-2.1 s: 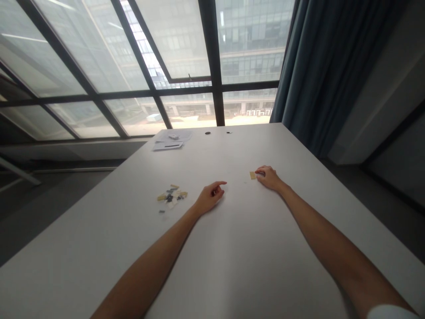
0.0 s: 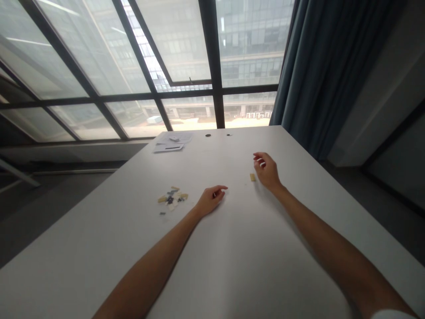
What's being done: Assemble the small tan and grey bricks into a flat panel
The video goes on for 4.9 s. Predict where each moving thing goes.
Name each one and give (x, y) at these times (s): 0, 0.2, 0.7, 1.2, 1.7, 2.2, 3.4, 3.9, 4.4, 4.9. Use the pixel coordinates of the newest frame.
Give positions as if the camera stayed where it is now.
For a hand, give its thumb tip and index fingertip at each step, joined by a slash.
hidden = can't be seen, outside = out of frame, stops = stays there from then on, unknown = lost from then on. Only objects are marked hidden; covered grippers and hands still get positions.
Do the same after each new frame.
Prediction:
narrow tan brick strip: hidden hidden hidden hidden hidden hidden hidden hidden (177, 189) (194, 171)
left hand: (224, 193)/(227, 190) (223, 193)/(227, 191) (223, 193)/(227, 191) (223, 193)/(227, 191) (223, 194)/(228, 192) (223, 194)/(228, 192) (219, 189)/(221, 187) (172, 186)/(176, 183) (172, 190)/(174, 191) (193, 176)/(191, 177)
right hand: (256, 163)/(253, 157) (238, 182)/(234, 179) (231, 197)/(232, 198) (232, 196)/(232, 198) (232, 196)/(231, 198) (233, 196)/(232, 198) (234, 197)/(233, 200) (234, 197)/(233, 201) (234, 198)/(233, 201) (233, 196)/(230, 196)

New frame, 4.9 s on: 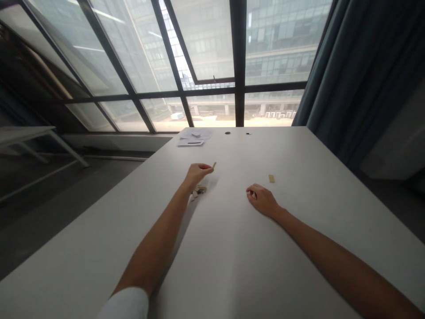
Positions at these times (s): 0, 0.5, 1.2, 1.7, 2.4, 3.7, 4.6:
narrow tan brick strip: (214, 166) (242, 183) (246, 186) stops
left hand: (213, 170)/(211, 170) (243, 187)/(240, 188) (247, 190)/(243, 193) (247, 195)/(248, 182) stops
right hand: (250, 194)/(247, 194) (246, 193)/(247, 179) (247, 193)/(246, 184) stops

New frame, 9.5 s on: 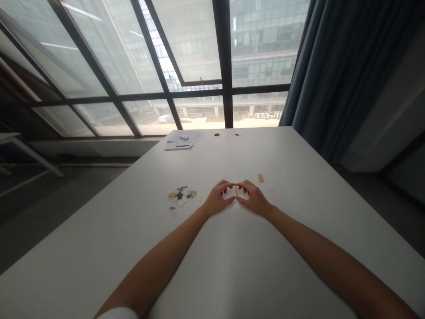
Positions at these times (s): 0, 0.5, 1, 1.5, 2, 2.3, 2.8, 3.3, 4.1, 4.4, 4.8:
narrow tan brick strip: (236, 191) (236, 191) (237, 190) (237, 191) (240, 182) (259, 161) (273, 161) (265, 177) stops
left hand: (235, 198)/(236, 186) (235, 198)/(236, 186) (235, 197)/(237, 186) (235, 198)/(236, 186) (234, 196)/(236, 184) (233, 195)/(236, 187) (232, 192)/(235, 190) (243, 175)/(245, 178) (254, 180)/(256, 178) stops
right hand: (239, 197)/(235, 187) (239, 197)/(235, 187) (239, 196)/(235, 187) (239, 197)/(235, 187) (242, 187)/(241, 176) (259, 165)/(262, 155) (273, 164)/(274, 156) (266, 180)/(265, 173) (267, 179)/(265, 178) stops

